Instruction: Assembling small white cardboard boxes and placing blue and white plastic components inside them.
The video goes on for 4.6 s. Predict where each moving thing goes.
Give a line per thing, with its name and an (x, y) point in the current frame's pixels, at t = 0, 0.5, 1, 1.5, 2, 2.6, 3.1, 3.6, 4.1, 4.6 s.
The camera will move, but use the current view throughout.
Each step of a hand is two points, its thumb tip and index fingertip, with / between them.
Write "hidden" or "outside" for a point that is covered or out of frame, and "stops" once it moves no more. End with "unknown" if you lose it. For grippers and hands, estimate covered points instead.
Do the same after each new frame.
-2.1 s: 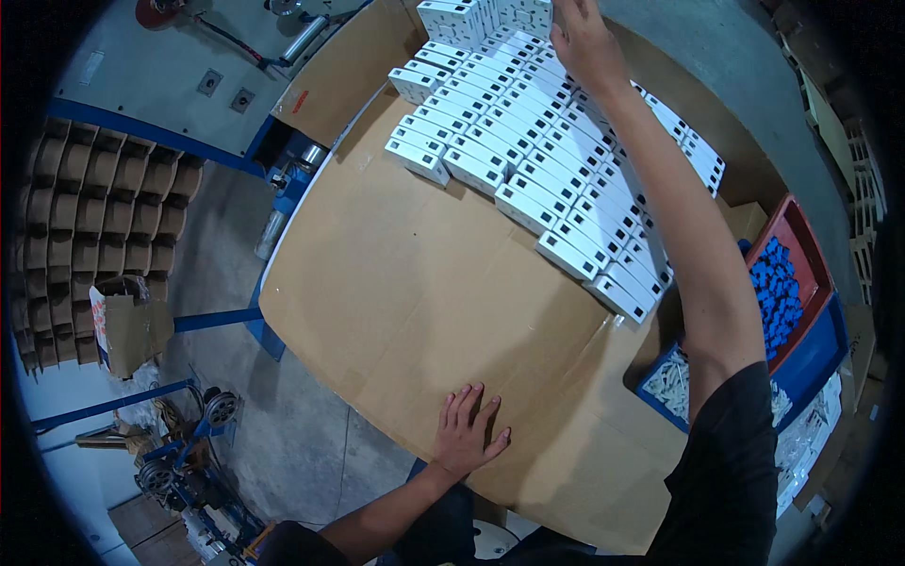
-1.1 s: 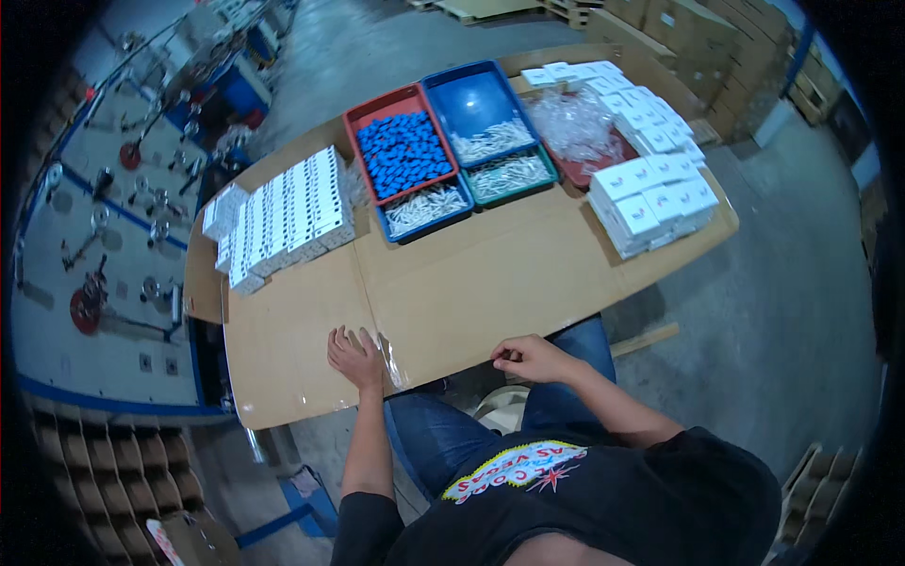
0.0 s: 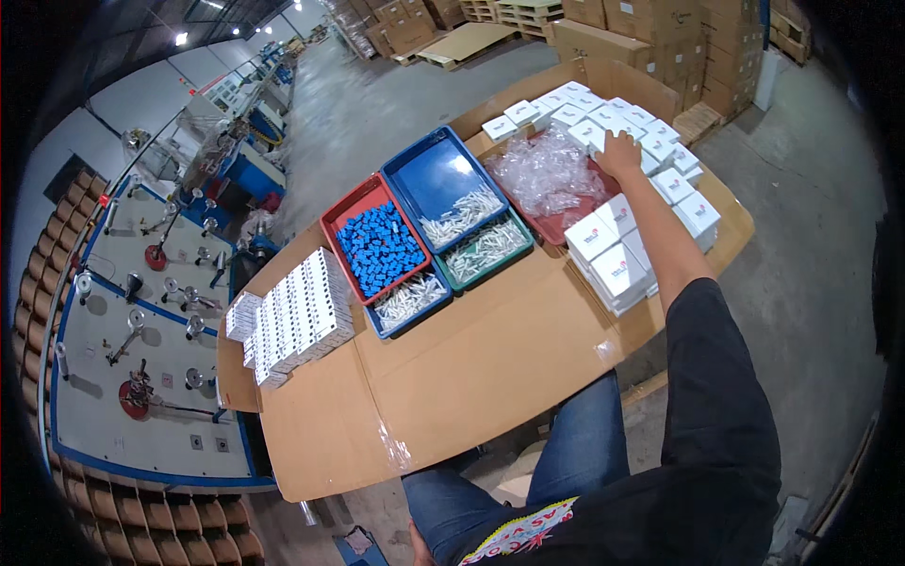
small white cardboard box: (604, 143) (601, 133) (581, 218) (510, 423) (465, 465) (451, 459) (441, 443) (448, 438) stops
left hand: (407, 517)/(423, 511) (403, 506)/(406, 507) (427, 481)/(421, 477) (487, 408)/(496, 380) (447, 450)/(484, 437) (439, 446)/(467, 433) (418, 437)/(435, 416) (423, 436)/(452, 420) (434, 434)/(464, 422) (439, 434)/(469, 421)
right hand: (601, 153)/(610, 136) (597, 147)/(611, 120) (592, 245)/(594, 181) (528, 446)/(507, 388) (462, 504)/(447, 445) (455, 489)/(441, 439) (453, 438)/(446, 412) (450, 454)/(438, 415) (449, 455)/(438, 424) (452, 452)/(443, 423)

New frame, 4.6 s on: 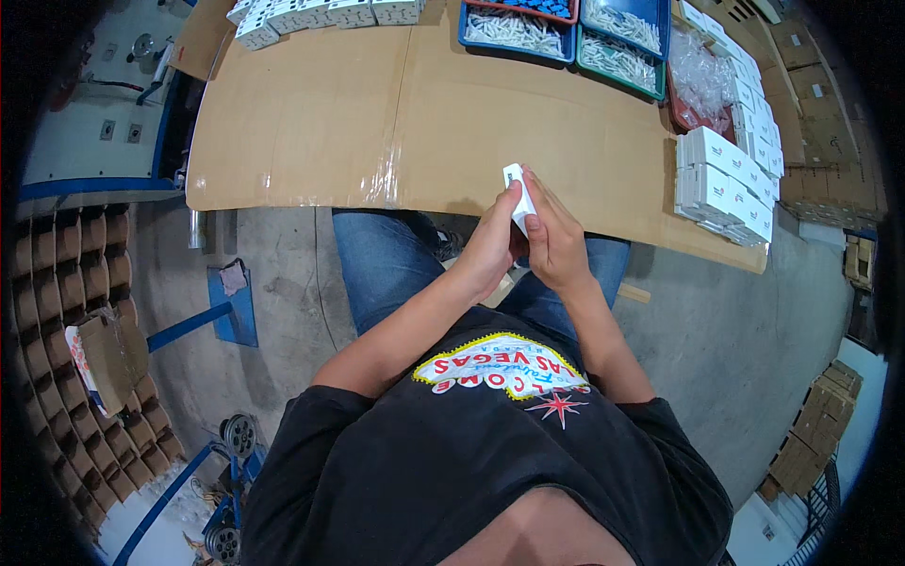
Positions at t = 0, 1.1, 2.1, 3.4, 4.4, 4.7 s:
small white cardboard box: (519, 195) (506, 191) (493, 191) (503, 193) (518, 207) (516, 205)
left hand: (512, 182)/(539, 190) (521, 199)/(503, 170) (483, 175)/(496, 166) (519, 215)/(485, 160) (528, 251)/(505, 160) (480, 189)/(512, 180)
right hand: (523, 214)/(528, 173) (521, 209)/(516, 176) (504, 232)/(507, 174) (519, 219)/(512, 179) (526, 200)/(519, 172) (515, 227)/(520, 169)

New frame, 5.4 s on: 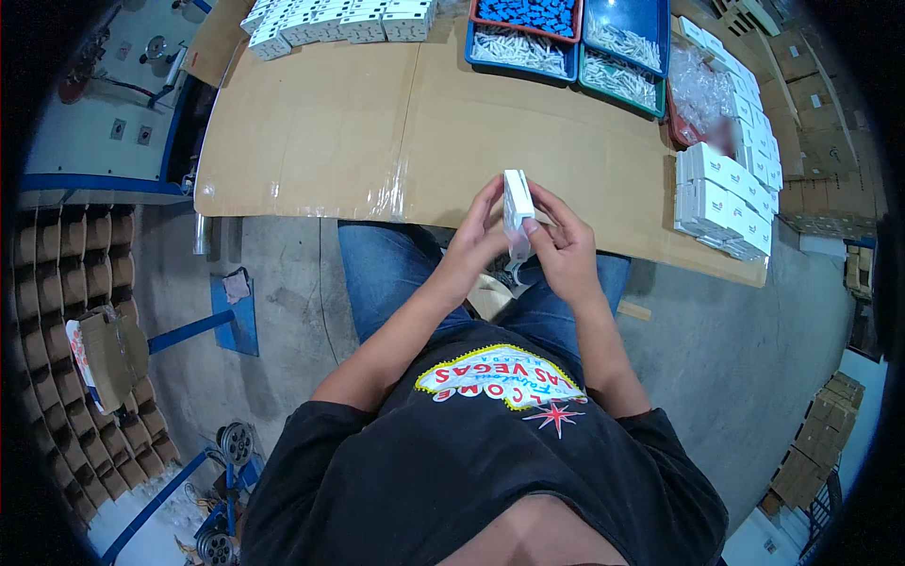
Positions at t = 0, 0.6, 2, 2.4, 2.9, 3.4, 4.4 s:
small white cardboard box: (518, 207) (501, 210) (520, 209) (524, 209) (531, 215) (506, 219) (506, 225)
left hand: (512, 222)/(496, 173) (500, 202)/(518, 203) (537, 253)/(497, 174) (538, 262)/(495, 174) (525, 257)/(516, 177) (491, 200)/(518, 204) (489, 197)/(514, 212)
right hand: (527, 221)/(525, 186) (514, 233)/(514, 199) (535, 219)/(527, 180) (550, 225)/(534, 183) (532, 216)/(532, 176) (500, 251)/(513, 189) (526, 220)/(510, 198)

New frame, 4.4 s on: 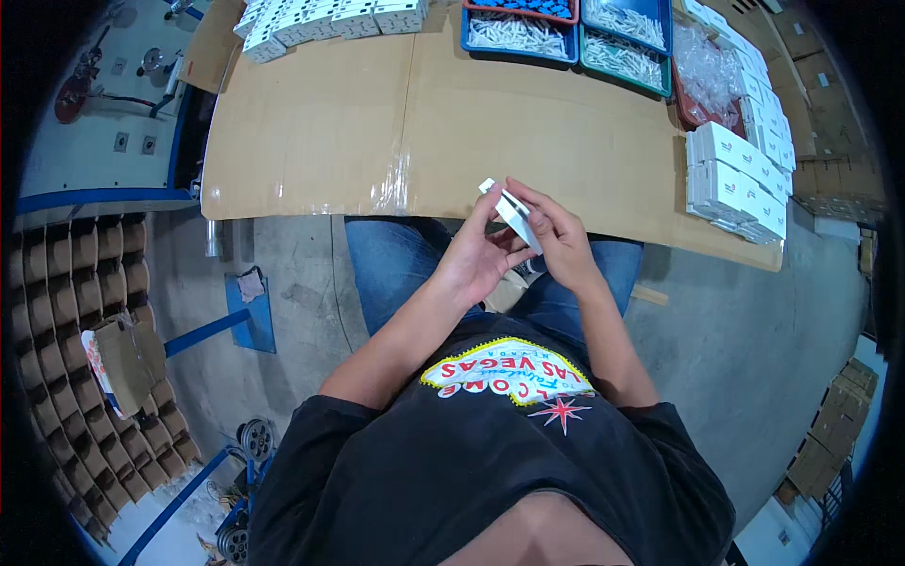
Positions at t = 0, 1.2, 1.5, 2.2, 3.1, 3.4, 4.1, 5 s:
small white cardboard box: (511, 215) (544, 230) (503, 206) (509, 218) (511, 206) (506, 209) (504, 203) (469, 184)
left hand: (491, 187)/(518, 202) (548, 277)/(538, 184) (491, 195)/(507, 182) (485, 189)/(527, 202) (528, 223)/(504, 179) (518, 223)/(507, 186) (499, 197)/(507, 185) (448, 173)/(508, 182)
right hand: (531, 209)/(514, 188) (558, 207)/(544, 176) (530, 239)/(531, 179) (521, 225)/(518, 199) (532, 213)/(522, 194) (525, 214)/(518, 199) (522, 193)/(514, 189) (535, 208)/(520, 187)

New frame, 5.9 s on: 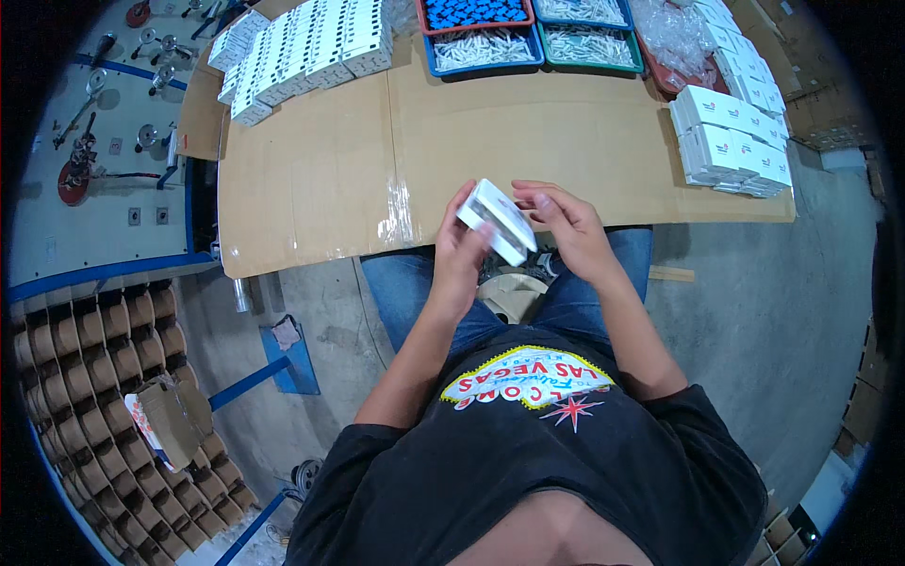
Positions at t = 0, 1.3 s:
left hand: (482, 218)/(483, 191) (476, 213)/(509, 206)
right hand: (534, 203)/(518, 191) (500, 253)/(498, 204)

